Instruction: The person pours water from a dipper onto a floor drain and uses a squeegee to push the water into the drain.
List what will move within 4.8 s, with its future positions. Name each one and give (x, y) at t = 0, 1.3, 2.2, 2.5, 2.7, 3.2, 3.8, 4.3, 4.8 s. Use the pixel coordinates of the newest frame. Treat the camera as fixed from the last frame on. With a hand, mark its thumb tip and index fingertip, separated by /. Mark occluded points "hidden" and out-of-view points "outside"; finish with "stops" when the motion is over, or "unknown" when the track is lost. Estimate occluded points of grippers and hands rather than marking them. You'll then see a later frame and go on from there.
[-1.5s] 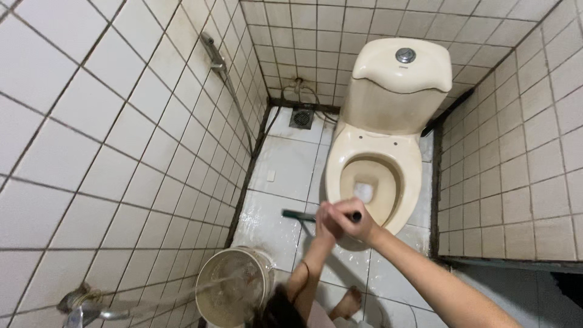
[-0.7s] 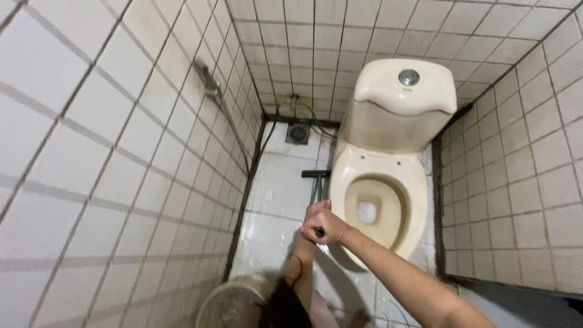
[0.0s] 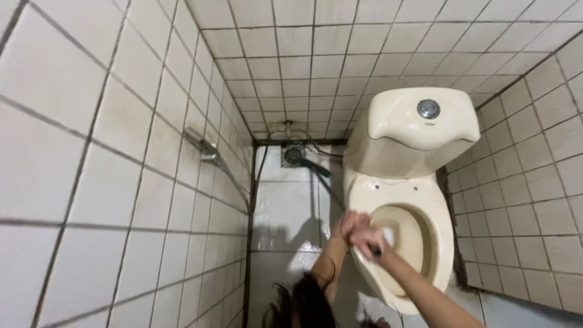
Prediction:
long-handled green floor squeegee: (328, 189) (321, 181) (325, 186) (315, 190) (301, 187) (294, 176) (308, 191) (334, 184) (323, 185)
left hand: (362, 225)/(366, 218) (347, 199)/(347, 199) (351, 212)/(353, 205) (351, 199)/(356, 194) (338, 197)/(340, 195) (334, 199)/(337, 196) (361, 210)/(357, 206) (373, 211)/(369, 211) (373, 224)/(367, 218)
right hand: (352, 239)/(356, 247) (331, 209)/(334, 218) (335, 215)/(337, 222) (345, 198)/(343, 206) (334, 195)/(331, 206) (334, 197)/(329, 199) (362, 202)/(359, 212) (367, 204)/(367, 215) (380, 212)/(376, 223)

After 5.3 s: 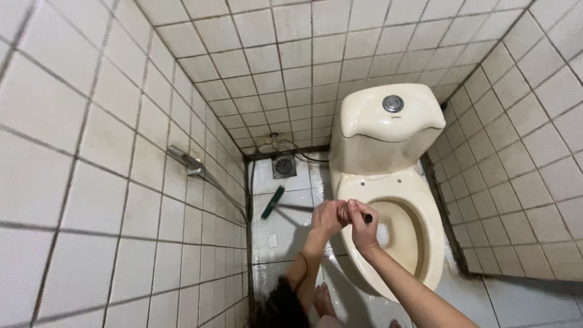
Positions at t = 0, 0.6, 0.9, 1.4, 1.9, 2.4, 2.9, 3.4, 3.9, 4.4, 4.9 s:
long-handled green floor squeegee: (294, 207) (329, 287) (347, 305) outside (324, 276) (299, 247) (306, 223) (287, 208) (318, 224) (327, 217) (324, 203)
left hand: (349, 214)/(344, 210) (387, 278)/(382, 274) (413, 299)/(403, 292) (368, 303)/(363, 303) (373, 265)/(371, 259) (327, 267)/(321, 266) (342, 235)/(340, 245) (320, 228)/(318, 226) (350, 238)/(346, 245) (350, 230)/(346, 230) (353, 222)/(352, 223)
right hand: (352, 202)/(349, 218) (390, 275)/(393, 287) (409, 290)/(406, 298) outside (385, 275)/(388, 288) (307, 319)/(319, 321) (324, 273)/(339, 276) (298, 258)/(311, 260) (342, 267)/(350, 274) (336, 264)/(344, 272) (337, 240)/(343, 249)

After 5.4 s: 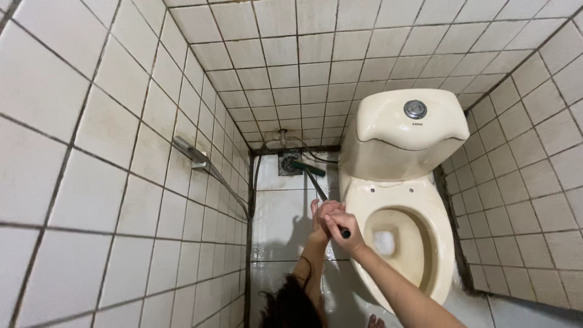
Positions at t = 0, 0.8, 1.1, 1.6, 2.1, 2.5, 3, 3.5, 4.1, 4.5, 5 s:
long-handled green floor squeegee: (315, 184) (305, 181) (307, 181) (303, 182) (300, 182) (306, 182) (314, 205) (323, 226) (352, 274) outside outside
left hand: (343, 209)/(343, 212) (329, 210)/(329, 207) (332, 208)/(335, 203) (327, 206)/(326, 214) (325, 201)/(324, 208) (345, 198)/(342, 210) (354, 237)/(349, 237) (366, 247)/(363, 246) (388, 280)/(387, 277) outside outside
right hand: (327, 218)/(331, 226) (304, 223)/(312, 231) (311, 214)/(311, 221) (305, 219)/(309, 227) (302, 221)/(308, 229) (329, 217)/(337, 228) (331, 258)/(343, 269) (349, 253)/(355, 263) (376, 309)/(389, 315) outside outside

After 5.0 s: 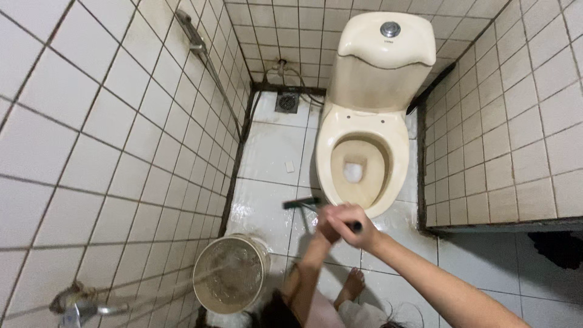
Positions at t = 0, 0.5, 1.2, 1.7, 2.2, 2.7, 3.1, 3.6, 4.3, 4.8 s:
long-handled green floor squeegee: (311, 207) (296, 175) (266, 153) (269, 140) (283, 111) (289, 82) (287, 88) (288, 79) (294, 83) (257, 95)
left hand: (343, 208)/(345, 208) (325, 199)/(324, 202) (302, 165)/(300, 183) (298, 157)/(291, 172) (310, 123)/(305, 139) (320, 105)/(314, 116) (320, 102)/(316, 111) (309, 103)/(308, 110) (313, 112)/(312, 122) (296, 115)/(297, 118)
right hand: (330, 218)/(342, 229) (297, 208)/(295, 213) (277, 180)/(284, 189) (273, 170)/(278, 177) (289, 137)/(293, 145) (301, 101)/(306, 113) (305, 98)/(310, 110) (280, 100)/(288, 108) (289, 105)/(286, 113) (270, 95)/(275, 107)

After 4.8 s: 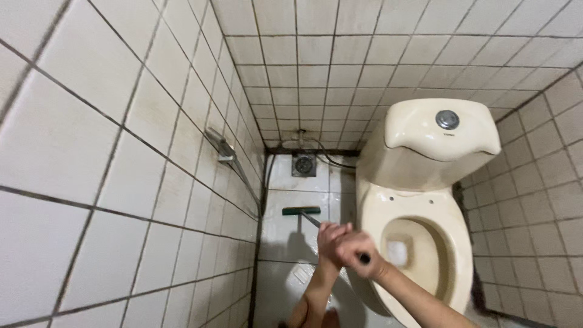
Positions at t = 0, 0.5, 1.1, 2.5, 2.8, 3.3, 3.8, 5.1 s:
long-handled green floor squeegee: (312, 220) (297, 201) (293, 190) outside outside outside outside (372, 307)
left hand: (356, 233)/(355, 233) (331, 211)/(333, 220) (331, 208)/(330, 220) outside outside outside outside (409, 319)/(402, 325)
right hand: (342, 241)/(347, 251) (331, 232)/(341, 240) (320, 241)/(329, 244) outside outside outside outside outside

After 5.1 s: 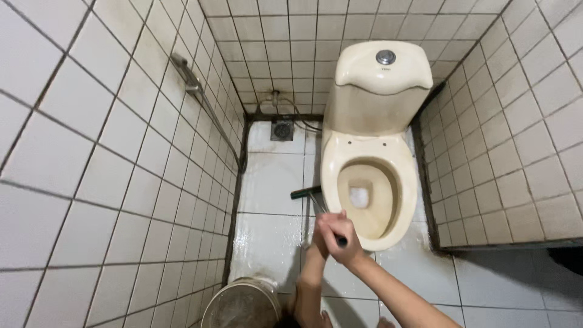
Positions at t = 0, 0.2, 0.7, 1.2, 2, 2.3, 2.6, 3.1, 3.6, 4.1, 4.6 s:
long-handled green floor squeegee: (315, 201) (319, 180) (314, 132) (304, 134) (313, 251) (332, 250) (363, 263) (452, 281) (503, 263) (493, 238) (482, 235)
left hand: (350, 218)/(346, 226) (352, 209)/(348, 216) (353, 157)/(349, 163) (341, 160)/(339, 165) (357, 224)/(356, 223) (372, 231)/(372, 229) (398, 238)/(396, 236) (485, 254)/(477, 255) (546, 262)/(536, 260) (505, 260)/(499, 265) (470, 248)/(479, 257)
right hand: (324, 222)/(328, 234) (335, 212)/(339, 223) (337, 154)/(344, 164) (318, 154)/(329, 160) (342, 252)/(350, 255) (363, 247)/(374, 255) (402, 257)/(410, 262) (507, 263)/(519, 277) (571, 258)/(573, 278) (520, 268)/(518, 278) (511, 266)/(513, 278)

